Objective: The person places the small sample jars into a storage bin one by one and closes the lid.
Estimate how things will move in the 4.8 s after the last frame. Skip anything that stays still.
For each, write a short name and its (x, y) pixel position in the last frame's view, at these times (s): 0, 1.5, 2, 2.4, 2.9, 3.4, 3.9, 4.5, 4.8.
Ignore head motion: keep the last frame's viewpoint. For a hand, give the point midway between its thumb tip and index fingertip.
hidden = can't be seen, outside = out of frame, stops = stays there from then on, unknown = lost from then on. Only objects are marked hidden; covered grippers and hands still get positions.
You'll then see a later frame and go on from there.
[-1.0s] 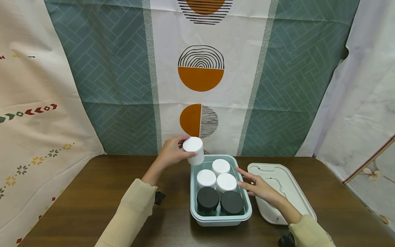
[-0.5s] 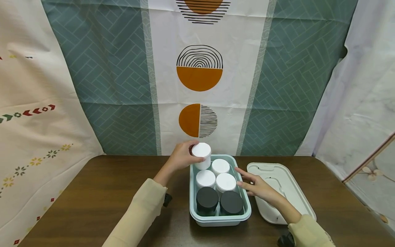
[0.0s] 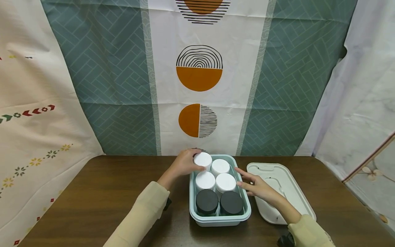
white plastic bin lid: (280, 191) (280, 191) (280, 191) (280, 191) (280, 191) (280, 191) (280, 191) (283, 192) (285, 182)
left hand: (202, 161) (200, 164) (198, 161) (210, 163) (254, 181) (279, 198) (270, 206) (274, 206) (277, 194)
right hand: (235, 176) (235, 176) (251, 174) (266, 174) (284, 178) (294, 184) (299, 186) (304, 191) (308, 184)

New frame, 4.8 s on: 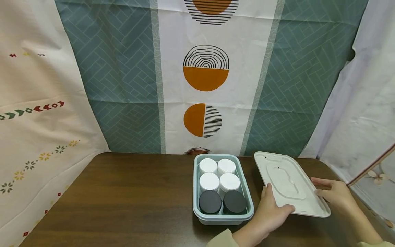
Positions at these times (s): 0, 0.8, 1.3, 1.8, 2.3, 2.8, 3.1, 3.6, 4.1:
white plastic bin lid: (289, 183) (261, 154) (229, 147) (221, 147) (223, 140) (219, 153) (219, 160) (221, 170) (221, 180)
left hand: (281, 194) (234, 153) (199, 139) (190, 142) (185, 140) (186, 147) (188, 153) (195, 167) (196, 175)
right hand: (313, 186) (282, 159) (256, 149) (248, 148) (251, 144) (248, 149) (246, 152) (242, 164) (240, 174)

